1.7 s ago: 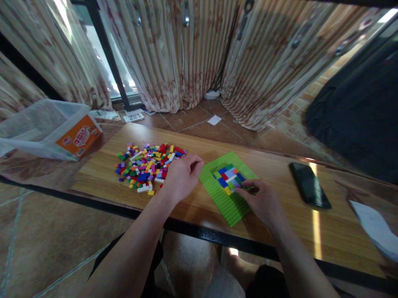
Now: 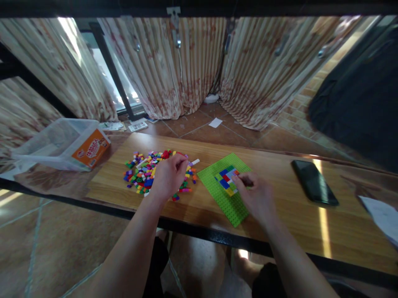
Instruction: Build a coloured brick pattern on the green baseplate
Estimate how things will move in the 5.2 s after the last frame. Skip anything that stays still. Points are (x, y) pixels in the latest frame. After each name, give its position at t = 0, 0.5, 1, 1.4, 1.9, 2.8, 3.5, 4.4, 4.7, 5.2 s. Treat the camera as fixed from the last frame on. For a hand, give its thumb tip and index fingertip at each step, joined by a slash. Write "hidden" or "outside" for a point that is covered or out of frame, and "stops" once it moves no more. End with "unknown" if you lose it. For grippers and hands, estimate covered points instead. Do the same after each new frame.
red brick: (168, 193) (168, 193) (168, 193) (166, 190) (168, 191) (205, 180) (238, 187) (232, 190) stops
left hand: (188, 162)/(188, 167) (140, 143)/(146, 145) (136, 144)/(141, 146) (141, 146)/(145, 147) (147, 147)/(150, 148) (204, 177)/(207, 182) (220, 184)/(222, 185) (226, 194)/(231, 191) (224, 197)/(230, 191) (225, 199)/(230, 192)
right hand: (234, 177)/(235, 183) (198, 185)/(196, 188) (169, 197)/(169, 192) (165, 197)/(165, 195) (166, 195)/(168, 193) (203, 183)/(201, 181) (240, 191)/(238, 190) (232, 191)/(234, 195) (231, 191)/(234, 196) (233, 192)/(239, 200)

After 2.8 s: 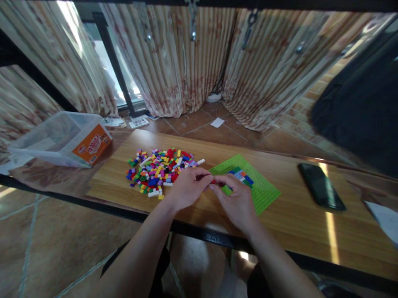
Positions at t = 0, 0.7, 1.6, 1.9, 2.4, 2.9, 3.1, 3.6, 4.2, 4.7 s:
red brick: (213, 181) (245, 189) (239, 192) (239, 192) (239, 192) (233, 190) stops
left hand: (212, 178)/(215, 183) (227, 185)/(229, 186) (234, 196)/(238, 192) (231, 199)/(236, 193) (232, 201)/(236, 194) (238, 198)/(238, 191) (235, 196)/(237, 191) (229, 189)/(232, 181) stops
right hand: (211, 185)/(209, 182) (247, 193)/(245, 192) (238, 193)/(240, 196) (238, 193)/(240, 198) (240, 194)/(245, 202) (250, 179)/(247, 173) (256, 178)/(251, 182) (253, 186)/(248, 183) (254, 193)/(246, 185) (255, 184)/(252, 181)

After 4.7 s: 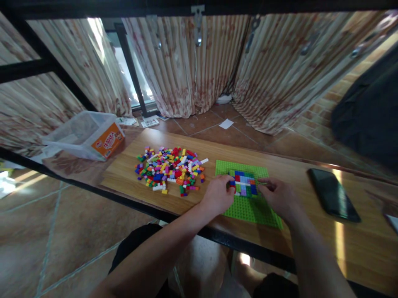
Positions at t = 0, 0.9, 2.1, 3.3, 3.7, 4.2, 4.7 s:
left hand: (232, 188)/(235, 181) (142, 160)/(146, 158) (144, 170)/(146, 169) (235, 185)/(238, 188) (228, 185)/(232, 189) (230, 187)/(234, 191) (230, 188)/(234, 190)
right hand: (258, 185)/(256, 182) (247, 177)/(244, 177) (241, 178)/(239, 178) (246, 190)/(241, 190) (242, 190)/(238, 191) (242, 190)/(238, 194) (243, 189)/(243, 191)

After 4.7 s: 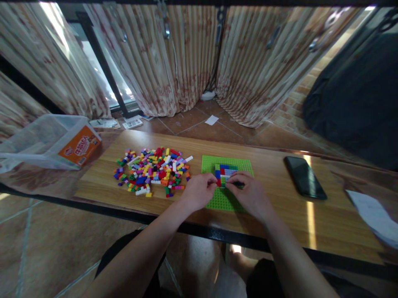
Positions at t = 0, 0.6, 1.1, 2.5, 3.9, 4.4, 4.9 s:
green baseplate with brick pattern: (228, 182) (228, 182) (228, 182) (236, 193) (232, 192) (232, 188) (225, 189)
left hand: (214, 184)/(219, 185) (219, 183)/(215, 181) (219, 183)/(215, 181) (222, 178)/(224, 175) (216, 187)/(218, 177) (220, 184)/(222, 169) (201, 175)/(206, 163)
right hand: (227, 183)/(227, 185) (228, 181)/(227, 183) (228, 182)/(226, 184) (253, 173)/(252, 184) (243, 175)/(241, 180) (243, 175)/(245, 183) (234, 175)/(236, 184)

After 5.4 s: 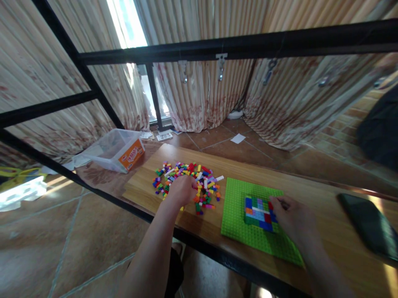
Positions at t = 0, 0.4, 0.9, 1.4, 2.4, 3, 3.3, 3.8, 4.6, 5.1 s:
red brick: hidden (204, 184) (245, 203) (268, 195) (250, 196) stops
left hand: (194, 192)/(197, 192) (202, 186)/(205, 189) (248, 204)/(246, 206) (243, 197)/(245, 196) (243, 199)/(249, 198) (243, 200)/(249, 200) (243, 200)/(248, 199) (248, 195)/(251, 190) (252, 196)/(253, 198) (240, 188)/(243, 194)
right hand: (271, 198)/(271, 206) (271, 192)/(268, 196) (243, 208)/(236, 202) (273, 198)/(267, 195) (254, 197)/(249, 196) (254, 198)/(249, 197) (252, 197)/(247, 198) (266, 196)/(258, 193) (256, 196)/(251, 197) (255, 194)/(251, 193)

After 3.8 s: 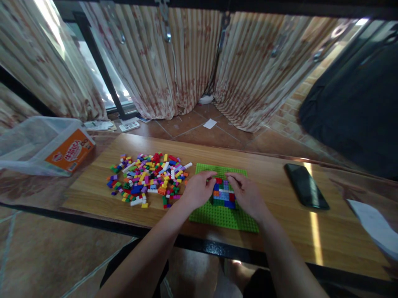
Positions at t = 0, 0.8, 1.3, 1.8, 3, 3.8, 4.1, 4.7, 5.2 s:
small orange brick: hidden hidden hidden hidden (186, 172) (223, 175) (226, 179) stops
left hand: (214, 179)/(217, 174) (217, 180)/(219, 181) (206, 174)/(210, 180) (159, 157)/(165, 160) (187, 176)/(190, 179) (204, 182)/(210, 173) (207, 183)/(212, 174) (208, 184)/(214, 176) (208, 184)/(213, 177)
right hand: (229, 178)/(223, 176) (221, 179)/(218, 181) (219, 178)/(216, 177) (172, 193)/(170, 191) (187, 180)/(185, 173) (225, 178)/(220, 174) (230, 181)/(225, 180) (227, 182)/(222, 181) (227, 182)/(222, 181)

